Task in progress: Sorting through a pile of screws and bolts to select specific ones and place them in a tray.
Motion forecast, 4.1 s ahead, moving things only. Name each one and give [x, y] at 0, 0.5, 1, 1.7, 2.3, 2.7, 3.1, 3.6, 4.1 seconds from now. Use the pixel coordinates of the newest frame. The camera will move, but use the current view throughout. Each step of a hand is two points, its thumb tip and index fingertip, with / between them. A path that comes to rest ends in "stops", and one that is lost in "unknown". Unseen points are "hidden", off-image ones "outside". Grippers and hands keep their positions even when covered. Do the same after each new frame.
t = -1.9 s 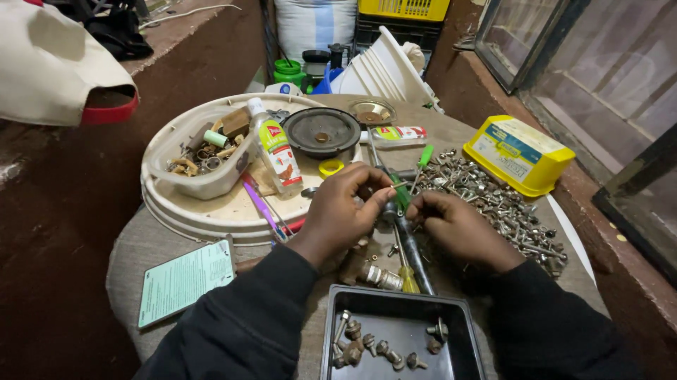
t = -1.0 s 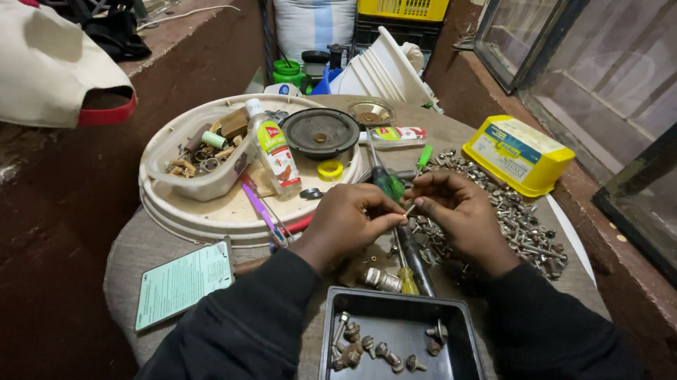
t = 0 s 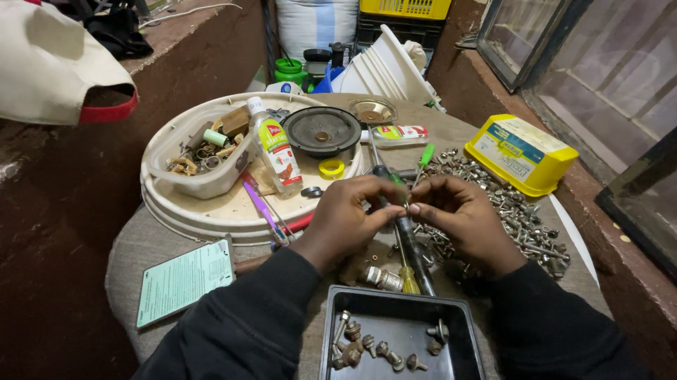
small copper washer: [374, 256] [374, 256] [390, 234] [412, 203] [413, 208] stops
left hand: [405, 211]/[406, 195] [402, 210]/[401, 201] [398, 198]/[400, 185] [406, 214]/[407, 200] [406, 218]/[407, 203] stops
right hand: [411, 211]/[413, 192] [419, 193]/[412, 191] [385, 266]/[383, 261] [417, 208]/[415, 191] [420, 206]/[412, 202] [420, 212]/[414, 201] [419, 215]/[412, 200] [429, 195]/[415, 227] [420, 218]/[414, 207]

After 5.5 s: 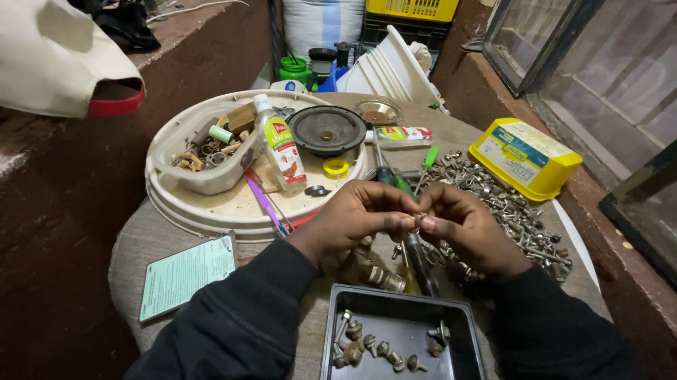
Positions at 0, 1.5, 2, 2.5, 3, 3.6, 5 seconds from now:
small silver screw: [418, 220] [415, 228] [406, 212] [408, 212] [415, 199] [426, 204] hidden
left hand: [412, 223]/[416, 208] [410, 228]/[415, 217] [398, 223]/[407, 220] [407, 216]/[405, 207] [410, 217]/[409, 198] [421, 216]/[427, 209] [424, 236]/[436, 223]
right hand: [422, 219]/[417, 212] [422, 211]/[411, 208] [411, 213]/[405, 207] [413, 213]/[410, 207] [425, 196]/[417, 192] [430, 201]/[419, 193] [429, 209]/[429, 228]

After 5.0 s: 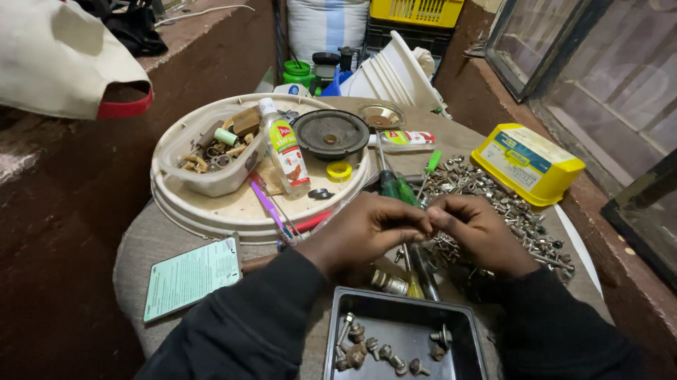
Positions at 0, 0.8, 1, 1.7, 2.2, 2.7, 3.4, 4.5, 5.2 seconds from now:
small silver screw: hidden [420, 223] [413, 215] [409, 211] [411, 212] [409, 212] [407, 211] [406, 213] [398, 218]
left hand: [423, 238]/[435, 225] [417, 235]/[419, 218] [420, 227]/[409, 209] [400, 214]/[411, 188] [409, 220]/[403, 213] [408, 215]/[410, 203] [403, 215]/[409, 176] [401, 213]/[402, 171] [381, 194]/[385, 156]
right hand: [428, 211]/[428, 230] [430, 207]/[425, 227] [421, 211]/[416, 223] [418, 207]/[414, 205] [412, 212]/[414, 213] [416, 208]/[412, 206] [412, 208]/[409, 207] [411, 213]/[407, 211] [408, 215]/[405, 211]

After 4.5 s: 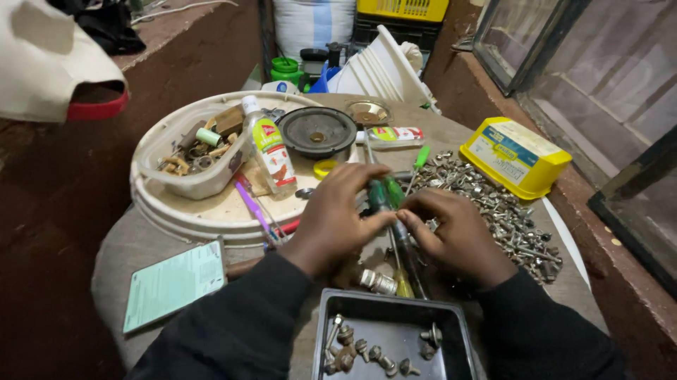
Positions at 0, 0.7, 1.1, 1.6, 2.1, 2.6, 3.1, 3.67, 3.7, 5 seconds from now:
small silver screw: [397, 213] [388, 219] [385, 224] [383, 224] [385, 222] [382, 229] [399, 197] [395, 199] [390, 197] hidden
left hand: [391, 214]/[391, 171] [371, 195]/[374, 156] [357, 179]/[368, 158] [357, 190]/[372, 157] [353, 183]/[365, 156] [345, 184]/[366, 148] [389, 204]/[394, 198] [387, 200]/[391, 195] [386, 201]/[390, 196] [403, 211]/[408, 207]
right hand: [402, 213]/[398, 211] [399, 216]/[396, 212] [397, 222]/[392, 218] [395, 225]/[392, 217] [397, 224]/[392, 215] [393, 229]/[388, 220] [414, 198]/[407, 193] [397, 201]/[401, 193] [393, 200]/[398, 194] [416, 194]/[412, 217]

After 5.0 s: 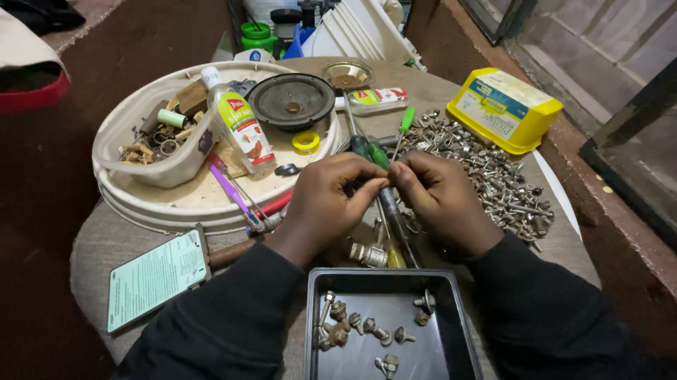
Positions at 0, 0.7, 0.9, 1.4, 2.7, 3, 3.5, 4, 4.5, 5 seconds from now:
small silver screw: hidden hidden hidden [379, 165] [387, 178] [388, 175] [384, 168] [384, 167] [384, 168] [378, 163]
left hand: [384, 180]/[388, 175] [364, 166]/[369, 161] [363, 169]/[370, 164] [380, 170]/[381, 157] [382, 176]/[387, 174] [380, 171]/[385, 167] [377, 166]/[380, 164] [377, 172]/[380, 164] [379, 165]/[383, 160] [367, 158]/[376, 152]
right hand: [396, 160]/[395, 186] [368, 231]/[375, 219] [364, 234]/[367, 222] [380, 179]/[380, 163] [395, 173]/[390, 181] [399, 162]/[386, 174] [388, 174]/[383, 164] [387, 176]/[389, 166] [388, 171]/[387, 162] [387, 163]/[386, 160]

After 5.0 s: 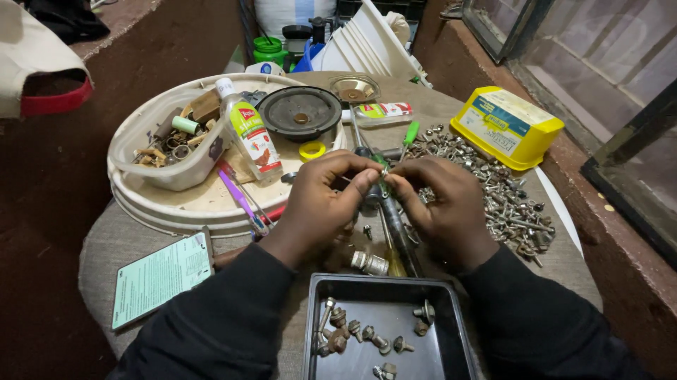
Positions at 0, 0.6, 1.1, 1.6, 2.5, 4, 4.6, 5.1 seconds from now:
small silver screw: [383, 174] [390, 182] [386, 178] [391, 177] [394, 178] [396, 188] [389, 183] [391, 186]
left hand: [372, 170]/[381, 164] [379, 174]/[385, 166] [378, 170]/[384, 165] [388, 184]/[391, 163] [386, 187]/[394, 169] [390, 188]/[395, 185] [383, 181]/[386, 176] [385, 183]/[386, 180]
right hand: [391, 175]/[391, 172] [383, 191]/[392, 183] [391, 186]/[389, 179] [405, 176]/[389, 188] [407, 171]/[405, 205] [402, 182]/[391, 193] [392, 185]/[391, 180] [389, 189]/[392, 181]

